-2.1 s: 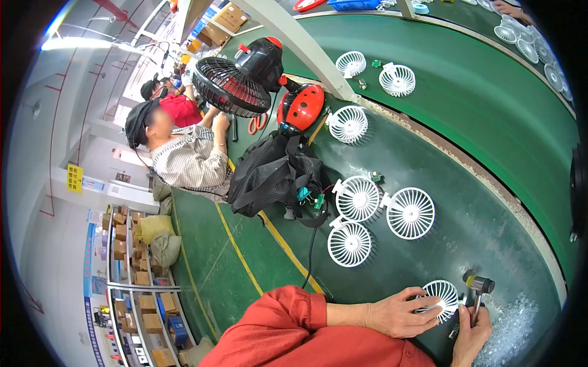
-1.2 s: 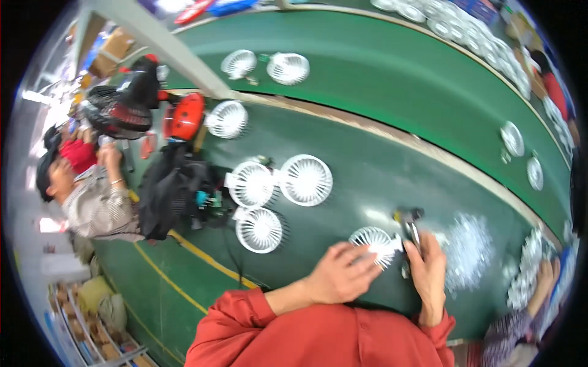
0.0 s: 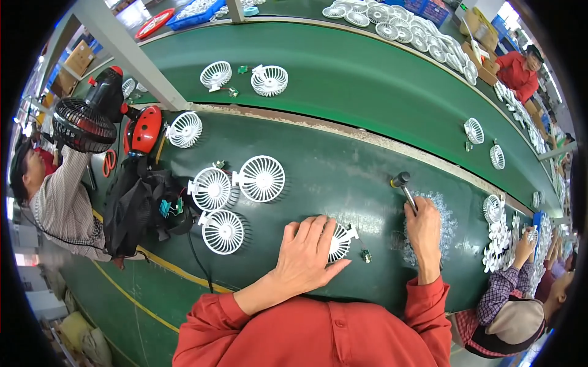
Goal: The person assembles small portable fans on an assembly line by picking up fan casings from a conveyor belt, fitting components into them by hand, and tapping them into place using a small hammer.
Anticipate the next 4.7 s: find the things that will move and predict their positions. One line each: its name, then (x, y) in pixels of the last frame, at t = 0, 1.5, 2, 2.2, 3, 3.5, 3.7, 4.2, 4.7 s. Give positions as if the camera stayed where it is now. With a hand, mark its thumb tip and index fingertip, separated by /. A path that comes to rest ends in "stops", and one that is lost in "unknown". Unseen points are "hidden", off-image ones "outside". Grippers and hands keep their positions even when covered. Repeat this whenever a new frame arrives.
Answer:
small hammer with yellow and black head: (404, 187) (387, 203) (393, 208) (396, 205) (446, 227) (440, 218) (437, 214) (403, 196) (388, 185)
white round fan casing: (329, 241) (342, 245) (346, 242) (352, 243) (385, 99) (411, 112) stops
white round fan casing: (269, 80) (269, 80) (269, 80) (269, 80) (269, 80) (394, 108) (411, 187) (382, 219) (362, 211)
left hand: (343, 260)/(335, 223) (342, 264)/(343, 220) (354, 259)/(348, 214) (357, 258)/(352, 214) (379, 123)/(382, 110) (400, 142)/(389, 135) (416, 208)/(399, 208) (323, 212)/(324, 201) (345, 221)/(358, 232)
right hand: (411, 206)/(415, 207) (369, 225)/(360, 232) (377, 232)/(375, 225) (377, 233)/(374, 230) (419, 227)/(419, 217) (413, 226)/(411, 213) (409, 230)/(412, 208) (392, 213)/(378, 215) (373, 205)/(364, 202)

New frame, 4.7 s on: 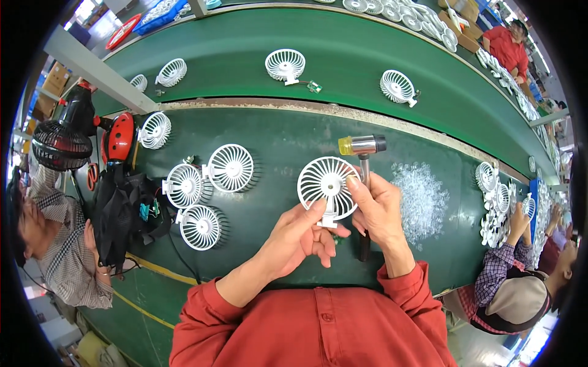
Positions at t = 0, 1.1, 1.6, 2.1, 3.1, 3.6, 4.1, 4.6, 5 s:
small hammer with yellow and black head: (364, 157) (358, 182) (310, 233) (385, 161) (349, 172) (369, 196) (397, 165) (393, 152) (410, 152)
white round fan casing: (329, 188) (315, 178) (316, 197) (314, 205) (313, 227) (309, 231) (301, 230) (278, 238) (294, 230)
white round fan casing: (138, 83) (138, 83) (138, 83) (138, 83) (222, 164) stops
left hand: (320, 201)/(338, 211) (309, 200)/(315, 194) (314, 203)/(323, 223) (255, 148)/(252, 145) (256, 200)/(251, 184) (315, 255)/(319, 240) (304, 256)/(311, 242) (307, 253)/(303, 232) (323, 257)/(304, 216)
right hand: (349, 180)/(340, 178) (341, 225)/(347, 215) (332, 238)/(322, 223) (349, 198)/(350, 199) (336, 202)/(338, 205) (372, 222)/(372, 203) (394, 186)/(399, 188) (402, 167)/(405, 166) (410, 171)/(413, 165)

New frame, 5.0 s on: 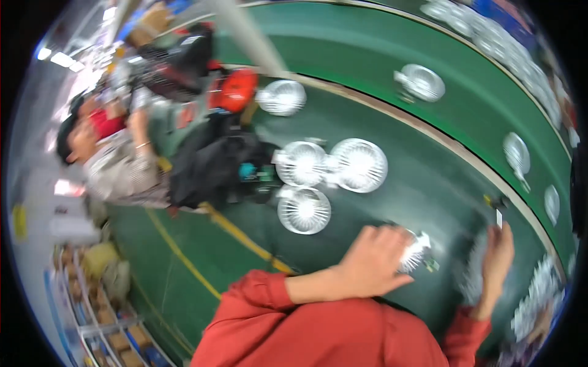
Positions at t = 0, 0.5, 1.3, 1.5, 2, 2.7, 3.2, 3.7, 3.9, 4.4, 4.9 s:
small hammer with yellow and black head: (498, 210) (489, 224) (491, 228) (472, 225) (466, 227) (497, 238) (474, 243) (477, 228) (480, 221) (465, 211) (434, 247)
white round fan casing: (405, 250) (405, 252) (422, 259) (426, 265) (423, 266) (425, 130) (413, 67) stops
white round fan casing: (358, 164) (358, 164) (358, 164) (358, 164) (358, 164) (358, 164) (372, 170) (439, 246) (444, 242) (431, 226) (425, 218)
left hand: (405, 278)/(406, 237) (395, 267)/(404, 228) (405, 274)/(423, 235) (406, 279)/(428, 240) (407, 282)/(429, 241) (409, 157)/(420, 128) (383, 200)/(379, 138) (419, 259)/(408, 201) (421, 245)/(411, 225) (426, 245)/(430, 242) (419, 239)/(424, 233)
right hand: (492, 228)/(495, 223) (478, 241)/(478, 244) (471, 246)/(465, 242) (456, 245)/(446, 246) (446, 246)/(436, 250) (472, 244)/(472, 237) (453, 254)/(448, 246) (459, 244)/(454, 231) (464, 237)/(457, 225) (450, 231)/(451, 219) (426, 273)/(433, 256)

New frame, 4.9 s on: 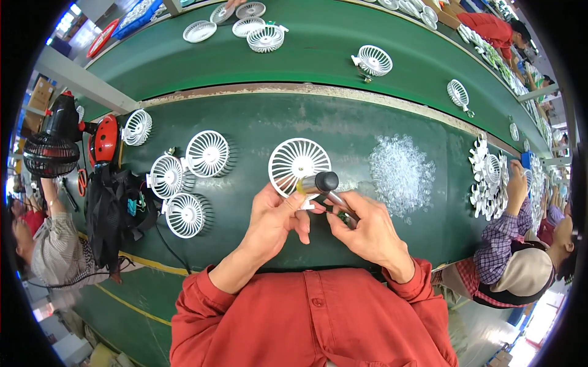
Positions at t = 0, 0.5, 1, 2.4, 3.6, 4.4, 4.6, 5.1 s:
small hammer with yellow and black head: (328, 191) (285, 226) (338, 144) (376, 192) (357, 165) (373, 165) (355, 170) (350, 188)
white round fan casing: (300, 168) (313, 179) (302, 200) (302, 210) (318, 219) (316, 216) (312, 213) (308, 211)
left hand: (301, 190)/(310, 182) (293, 192)/(306, 208) (309, 229)/(307, 211) (309, 225)/(293, 183) (320, 239)/(316, 190) (320, 237)/(313, 187) (318, 236)/(308, 187) (315, 228)/(296, 184)
right hand: (332, 220)/(332, 200) (319, 229)/(309, 213) (320, 181)/(321, 186) (367, 217)/(370, 217) (347, 188)/(338, 200) (348, 192)/(336, 194) (337, 207)/(334, 199) (336, 208)/(338, 208)

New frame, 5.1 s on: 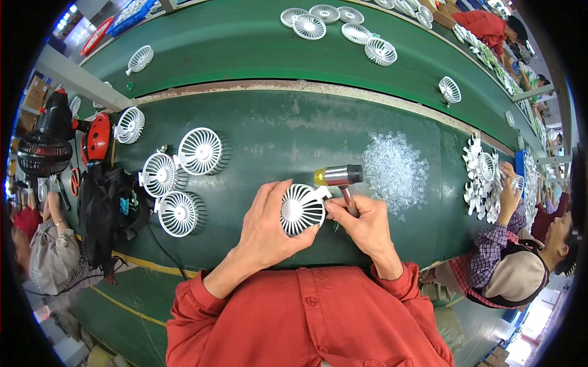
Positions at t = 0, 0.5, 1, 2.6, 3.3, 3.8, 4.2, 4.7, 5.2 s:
small hammer with yellow and black head: (343, 186) (366, 170) (390, 182) (325, 134) (335, 182) (317, 209) (289, 220) (347, 144) (317, 160)
white round fan casing: (301, 209) (298, 197) (293, 49) stops
white round fan casing: (200, 150) (200, 150) (195, 150) (288, 174) (286, 155) (291, 166) (285, 173) (283, 199) (287, 210)
white round fan casing: (86, 101) (86, 101) (86, 101) (86, 101) (86, 101) (86, 101) (86, 101) (86, 101) (152, 99)
left hand: (309, 227)/(289, 183) (305, 190)/(293, 171) (231, 169)/(216, 158) (292, 195)/(303, 189) (286, 178)/(286, 173) (295, 187)/(287, 182) (288, 186)/(295, 202) (198, 108)/(186, 99) (186, 118)/(183, 111)
right hand: (329, 206)/(331, 206) (348, 187)/(352, 193) (359, 184)/(350, 183) (307, 158)/(306, 159) (324, 206)/(321, 192) (323, 214)/(320, 203) (310, 222)/(296, 200) (318, 186)/(317, 185) (313, 189)/(317, 192)

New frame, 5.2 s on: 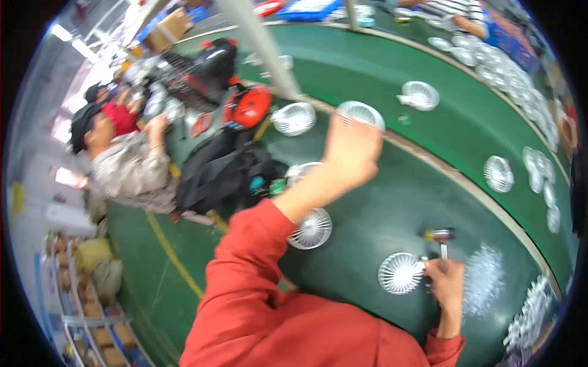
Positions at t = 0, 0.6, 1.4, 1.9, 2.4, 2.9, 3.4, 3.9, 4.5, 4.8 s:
small hammer with yellow and black head: (442, 244) (447, 251) (464, 290) (460, 283) (465, 256) (457, 256) (458, 258) (490, 258) (484, 265) (474, 251)
white round fan casing: (401, 272) (401, 265) (406, 272) (403, 273) (413, 280) (419, 285) (419, 281) (441, 231) (446, 111) (446, 111)
white round fan casing: (360, 120) (349, 178) stops
white round fan casing: (285, 62) (285, 62) (285, 62) (285, 62) (285, 62) (285, 62) (285, 62) (285, 62) (345, 80) (378, 122)
left hand: (365, 149)/(366, 141) (391, 291)/(404, 279) (385, 286)/(399, 275) (395, 292)/(404, 259) (397, 294)/(416, 259) (405, 300)/(426, 264) (405, 296)/(426, 257) (430, 235)/(439, 208) (355, 103)/(351, 97) (397, 149)/(393, 142)
right hand: (427, 266)/(427, 269) (444, 274)/(451, 260) (456, 303)/(459, 303) (453, 294)/(458, 293) (445, 273)/(437, 274) (443, 269)/(431, 277) (437, 277)/(429, 271) (464, 264)/(463, 258) (463, 265)/(455, 262) (455, 258)/(449, 256)

